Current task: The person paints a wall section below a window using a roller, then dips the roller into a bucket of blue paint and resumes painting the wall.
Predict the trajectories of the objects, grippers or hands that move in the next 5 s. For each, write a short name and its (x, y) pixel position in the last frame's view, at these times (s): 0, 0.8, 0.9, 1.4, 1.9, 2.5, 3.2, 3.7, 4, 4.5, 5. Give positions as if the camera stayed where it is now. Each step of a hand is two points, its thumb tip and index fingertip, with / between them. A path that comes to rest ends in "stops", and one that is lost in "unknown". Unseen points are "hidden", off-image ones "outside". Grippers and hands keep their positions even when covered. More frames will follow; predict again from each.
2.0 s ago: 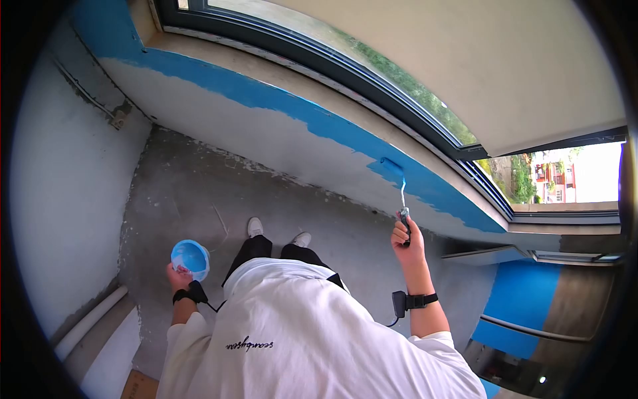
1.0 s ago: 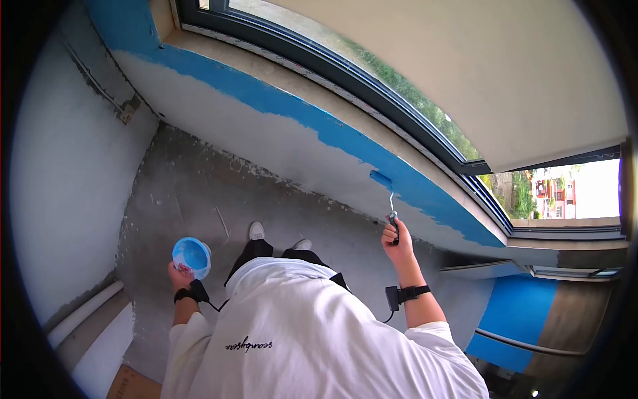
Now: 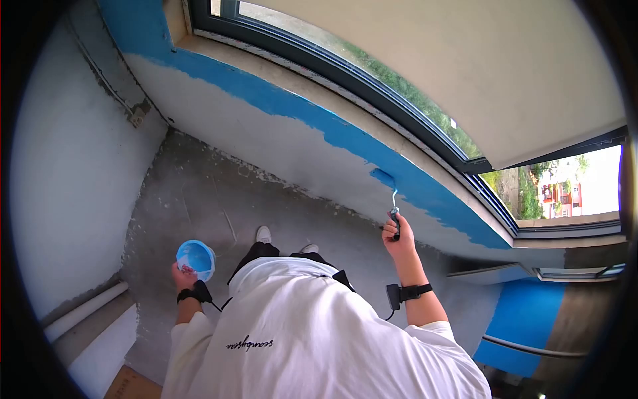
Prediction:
small blue paint roller: (394, 197) (406, 208) (417, 215) (428, 233) (450, 227) (435, 225) (449, 231) (452, 234) (447, 229) stops
small bucket of blue paint: (196, 260) (201, 259) (201, 256) (207, 262) (213, 267) (213, 272) (210, 261) (210, 255) (213, 257) (217, 265) (222, 266)
left hand: (179, 262)/(182, 265) (179, 257)/(184, 263) (179, 255)/(184, 262) (176, 255)/(184, 265) (176, 262)/(187, 272) (175, 272)/(187, 282) (169, 260)/(180, 271) (170, 249)/(182, 260) (171, 254)/(183, 265) (181, 261)/(191, 272) (184, 259)/(195, 270)
right hand: (398, 214)/(392, 214) (406, 229)/(401, 228) (413, 239)/(408, 236) (423, 252)/(420, 253) (444, 248)/(440, 250) (430, 236)/(428, 239) (443, 245)/(441, 247) (444, 253)/(441, 255) (438, 244)/(435, 246) (440, 248)/(437, 250) (438, 240)/(435, 242)

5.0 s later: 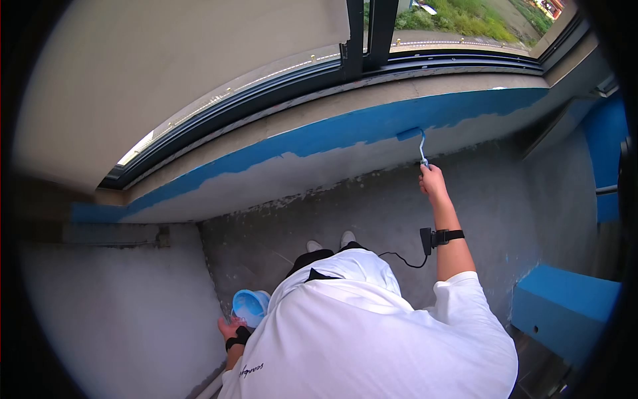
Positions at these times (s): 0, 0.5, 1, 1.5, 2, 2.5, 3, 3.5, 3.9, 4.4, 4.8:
small blue paint roller: (421, 149) (380, 173) (250, 217) (218, 241) (215, 242) (205, 244) (204, 243) (202, 243) (205, 240) stops
small bucket of blue paint: (250, 307) (245, 287) (249, 256) (252, 257) (233, 256) (231, 258) (238, 254) (239, 251) (243, 251) (242, 252) (235, 256)
left hand: (218, 316)/(230, 320) (218, 288)/(226, 294) (234, 251)/(249, 251) (240, 247)/(260, 251) (227, 247)/(241, 240) (215, 248)/(227, 240) (212, 246)/(228, 240) (209, 245)/(224, 238) (211, 243)/(226, 237) stops
right hand: (422, 164)/(421, 169) (399, 206)/(394, 203) (289, 246)/(283, 225) (246, 265)/(239, 251) (253, 249)/(260, 270) (222, 306)/(250, 322) unknown

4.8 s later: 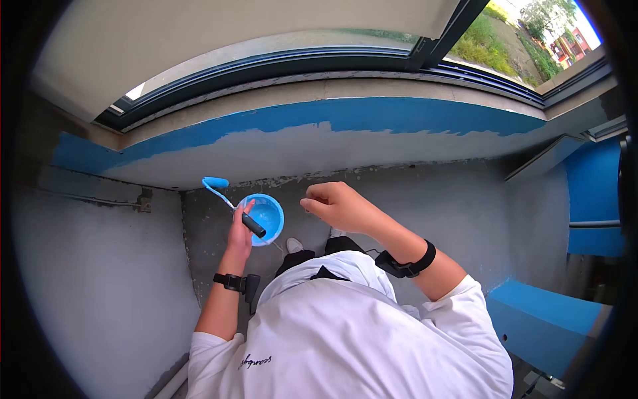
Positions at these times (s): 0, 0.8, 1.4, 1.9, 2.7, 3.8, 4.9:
small blue paint roller: (228, 202) (246, 193) (291, 222) (279, 220) (331, 212) (334, 213) (349, 210)
small bucket of blue paint: (259, 219) (244, 226) (230, 237) (257, 225) (297, 215) (295, 220) (311, 211)
left hand: (237, 205)/(253, 201) (241, 218)/(254, 214) (224, 227)/(227, 227) (242, 220)/(242, 218) (281, 216)/(276, 204) (287, 220)/(283, 203) (296, 211)/(292, 196)
right hand: (305, 204)/(313, 210) (281, 229)/(291, 226) (322, 248)/(325, 239) (311, 233)/(314, 227) (375, 227)/(372, 218) (378, 228)/(373, 214) (391, 227)/(389, 216)

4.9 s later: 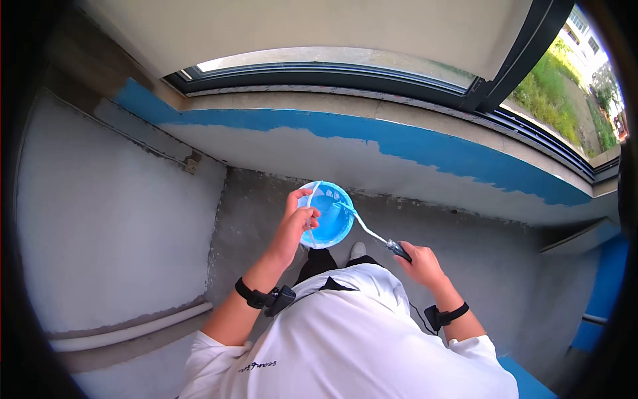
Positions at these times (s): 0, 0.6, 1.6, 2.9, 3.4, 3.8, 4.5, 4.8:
small blue paint roller: (366, 229) (364, 234) (366, 229) (392, 198) (381, 165) (364, 166) stops
small bucket of blue paint: (323, 214) (324, 213) (326, 211) (322, 203) (279, 189) (233, 227) (221, 265) (219, 250)
left hand: (308, 209)/(311, 195) (311, 208)/(314, 192) (310, 208)/(312, 192) (299, 188)/(310, 188) (260, 180)/(270, 185) (220, 225)/(228, 229) (201, 268)/(207, 268) (203, 255)/(209, 256)
right hand: (400, 259)/(402, 248) (395, 263)/(397, 251) (395, 261)/(397, 250) (406, 241)/(409, 242) (385, 199)/(383, 205) (373, 187)/(372, 192) (377, 188)/(377, 193) (373, 185)/(372, 190)

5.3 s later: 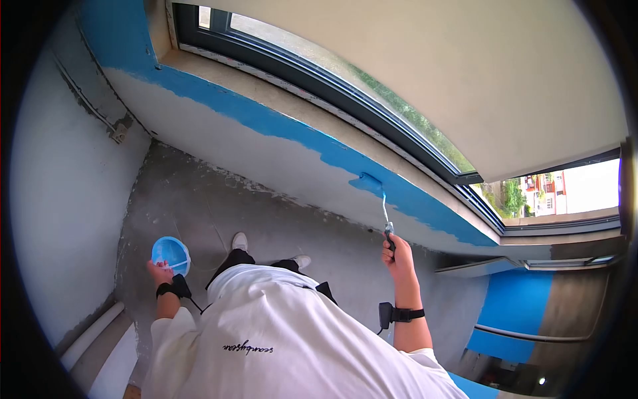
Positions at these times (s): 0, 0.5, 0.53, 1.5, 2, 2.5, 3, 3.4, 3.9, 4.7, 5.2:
small blue paint roller: (384, 204) (366, 199) (367, 199) (363, 202) (374, 203) (368, 203) (356, 199) (357, 199) (347, 197) (342, 196) (369, 206)
small bucket of blue paint: (170, 257) (171, 269) (171, 270) (171, 260) (172, 265) (169, 265) (170, 263) (169, 266) (171, 270) stops
left hand: (149, 259)/(156, 260) (151, 268)/(156, 272) (150, 269)/(155, 272) (150, 259)/(158, 262) (151, 265)/(158, 267) (150, 265)/(158, 268) (156, 266)/(159, 268) (149, 265)/(155, 267) (152, 272)/(159, 273) stops
right hand: (392, 235)/(385, 235) (378, 218)/(374, 221) (379, 219)/(375, 222) (368, 224)/(365, 227) (382, 226)/(374, 227) (378, 227)/(370, 228) (363, 223)/(354, 224) (365, 219)/(357, 221) (349, 210)/(341, 212) (346, 210)/(338, 212) (374, 232)/(366, 233)

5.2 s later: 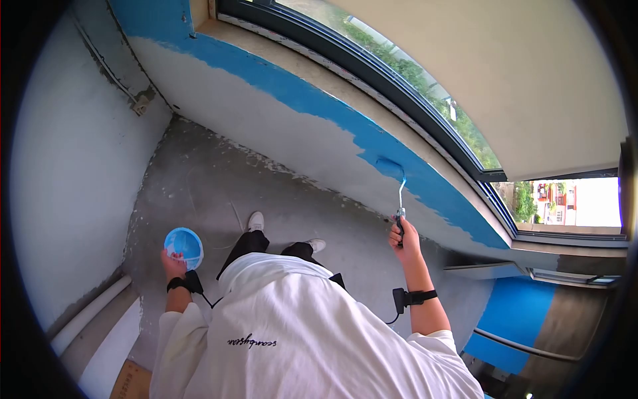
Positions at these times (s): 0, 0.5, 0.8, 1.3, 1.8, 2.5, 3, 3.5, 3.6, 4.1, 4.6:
small blue paint roller: (400, 192) (388, 190) (406, 202) (414, 202) (419, 204) (416, 207) (428, 210) (434, 213) (440, 213) (421, 210) (395, 190)
small bucket of blue paint: (183, 248) (187, 248) (182, 246) (183, 256) (191, 282) (183, 277) (192, 280) (191, 281) (187, 280) (184, 282) (165, 249)
left hand: (163, 248)/(172, 249) (179, 254)/(172, 248) (169, 248)/(168, 247) (154, 261)/(164, 265) (157, 285)/(168, 289) (143, 325)/(153, 328) (155, 293)/(167, 295) (152, 288)/(165, 292) (151, 287)/(163, 291) (141, 293)/(154, 296) (131, 248)/(142, 254)
right hand: (403, 217)/(394, 218) (390, 202)/(383, 204) (408, 225)/(401, 226) (412, 221)/(406, 222) (416, 224)/(411, 226) (412, 220)/(407, 223) (423, 226)/(418, 228) (429, 232)/(423, 233) (437, 234)/(430, 234) (416, 223)/(411, 225) (395, 218)/(387, 220)

